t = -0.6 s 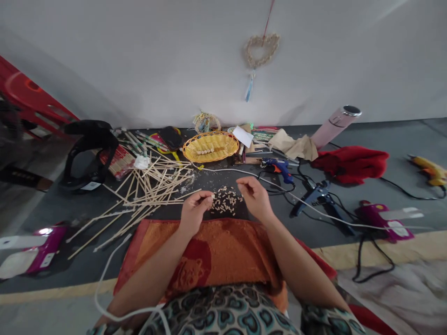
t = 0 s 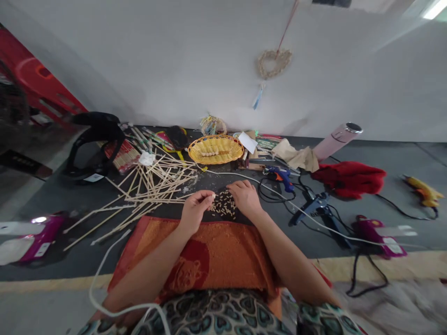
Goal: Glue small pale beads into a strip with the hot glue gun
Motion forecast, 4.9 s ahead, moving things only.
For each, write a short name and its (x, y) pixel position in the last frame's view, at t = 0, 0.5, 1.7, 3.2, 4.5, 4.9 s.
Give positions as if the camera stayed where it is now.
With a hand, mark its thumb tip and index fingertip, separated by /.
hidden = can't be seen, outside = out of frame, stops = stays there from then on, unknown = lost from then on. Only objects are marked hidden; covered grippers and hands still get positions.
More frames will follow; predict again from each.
right hand: (232, 190)/(227, 188) (225, 192)/(223, 193) (220, 201)/(219, 203) (220, 202)/(218, 202) (222, 201)/(217, 202) (230, 197)/(222, 194)

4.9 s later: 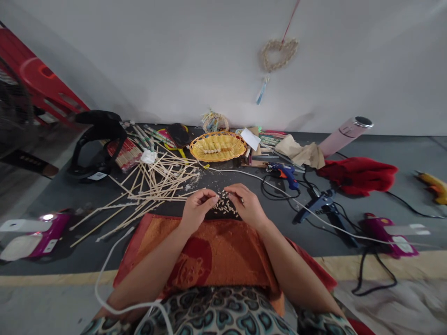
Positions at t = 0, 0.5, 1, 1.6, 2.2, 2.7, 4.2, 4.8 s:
left hand: (217, 198)/(217, 197) (217, 197)/(215, 196) (216, 198)/(215, 194) (219, 202)/(217, 200) (218, 202)/(217, 200) (218, 203)/(217, 201) (218, 201)/(220, 206) (215, 196)/(218, 197)
right hand: (232, 195)/(224, 192) (230, 202)/(229, 204) (230, 195)/(227, 198) (224, 200)/(223, 202) (225, 201)/(223, 203) (224, 202)/(222, 204) (223, 204)/(219, 201) (257, 180)/(255, 173)

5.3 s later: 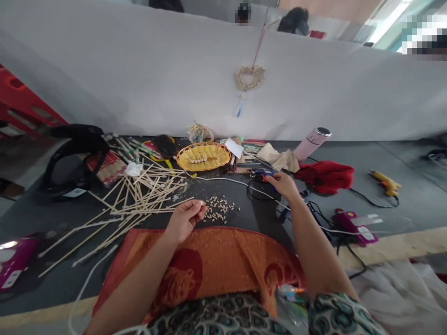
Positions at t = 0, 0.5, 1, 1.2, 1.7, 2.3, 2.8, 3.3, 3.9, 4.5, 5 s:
blue hot glue gun: (265, 175) (251, 190) (234, 199) (232, 200) (231, 200) (232, 199) (233, 199) (245, 189) (263, 174) stops
right hand: (266, 176)/(272, 180) (252, 197)/(249, 194) (239, 205)/(234, 207) (237, 206)/(232, 209) (236, 207)/(233, 211) (237, 207)/(232, 209) (237, 208)/(232, 211) (251, 192)/(243, 194) (263, 174)/(268, 174) (222, 216)/(225, 216) (219, 208)/(216, 207)

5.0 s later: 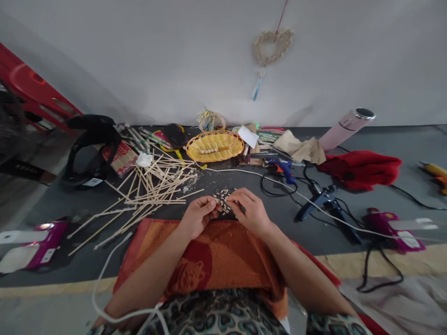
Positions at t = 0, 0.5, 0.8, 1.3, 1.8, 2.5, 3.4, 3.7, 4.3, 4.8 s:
blue hot glue gun: (283, 167) (283, 167) (283, 167) (283, 167) (283, 167) (283, 167) (283, 167) (283, 167) (282, 166) (292, 158)
small strip of pale beads: (217, 201) (220, 205) (220, 205) (220, 206) (219, 207) (220, 211) (222, 214) (217, 208) (212, 206) (210, 204)
left hand: (216, 202)/(217, 205) (218, 205)/(220, 208) (218, 205)/(220, 208) (219, 206)/(220, 208) (219, 207)/(219, 211) (220, 209)/(220, 214) (222, 213)/(219, 218) (215, 208)/(214, 213) (209, 205)/(211, 210) (207, 204)/(209, 209)
right hand: (231, 203)/(227, 202) (226, 206)/(223, 205) (227, 207)/(223, 207) (227, 207)/(223, 208) (230, 208)/(226, 203) (224, 215)/(221, 209) (223, 219)/(221, 213) (239, 200)/(237, 192) (283, 169)/(288, 166) (293, 164)/(288, 167)

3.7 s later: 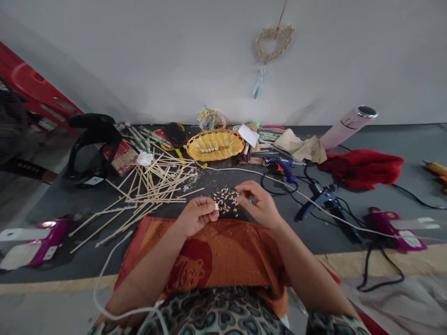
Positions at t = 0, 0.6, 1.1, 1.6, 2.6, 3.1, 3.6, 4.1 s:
blue hot glue gun: (283, 167) (283, 165) (293, 157) (247, 196) (244, 198) (244, 198) (244, 199) (285, 163)
small strip of pale beads: (217, 207) (212, 205) (210, 202) (207, 201) stops
left hand: (215, 206)/(214, 211) (209, 204)/(211, 208) (207, 202)/(208, 207) (206, 200)/(207, 204) (208, 201)/(209, 204) (208, 198)/(208, 202) stops
right hand: (239, 198)/(237, 190) (283, 168)/(288, 164) (294, 163)/(289, 166) (255, 206)/(249, 202) (251, 209)/(246, 206) (251, 209)/(245, 204) (252, 209)/(246, 203) (287, 160)/(282, 167)

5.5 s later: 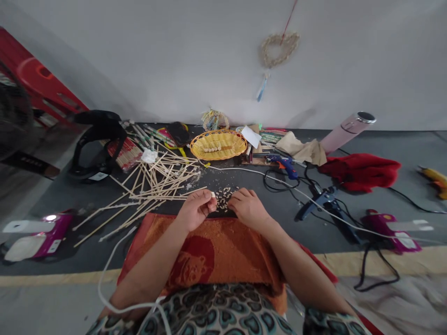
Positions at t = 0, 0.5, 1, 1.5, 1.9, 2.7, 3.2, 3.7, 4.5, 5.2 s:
small strip of pale beads: (213, 195) (220, 201) (223, 203) (223, 203) (223, 203) (222, 205) (225, 206) (225, 207) (221, 201) (212, 193)
left hand: (211, 195)/(210, 200) (220, 203)/(220, 206) (221, 203)/(221, 206) (222, 204)/(221, 207) (222, 203)/(221, 207) (222, 203)/(220, 207) (224, 205)/(222, 210) (224, 205)/(223, 208) (222, 203)/(221, 206) (211, 196)/(209, 199)
right hand: (231, 205)/(231, 207) (230, 203)/(227, 204) (230, 205)/(226, 204) (231, 205)/(227, 205) (230, 206)/(227, 205) (230, 208)/(228, 199) (227, 210)/(223, 204) (227, 208)/(224, 203) (227, 210)/(227, 198) (249, 188)/(245, 188)

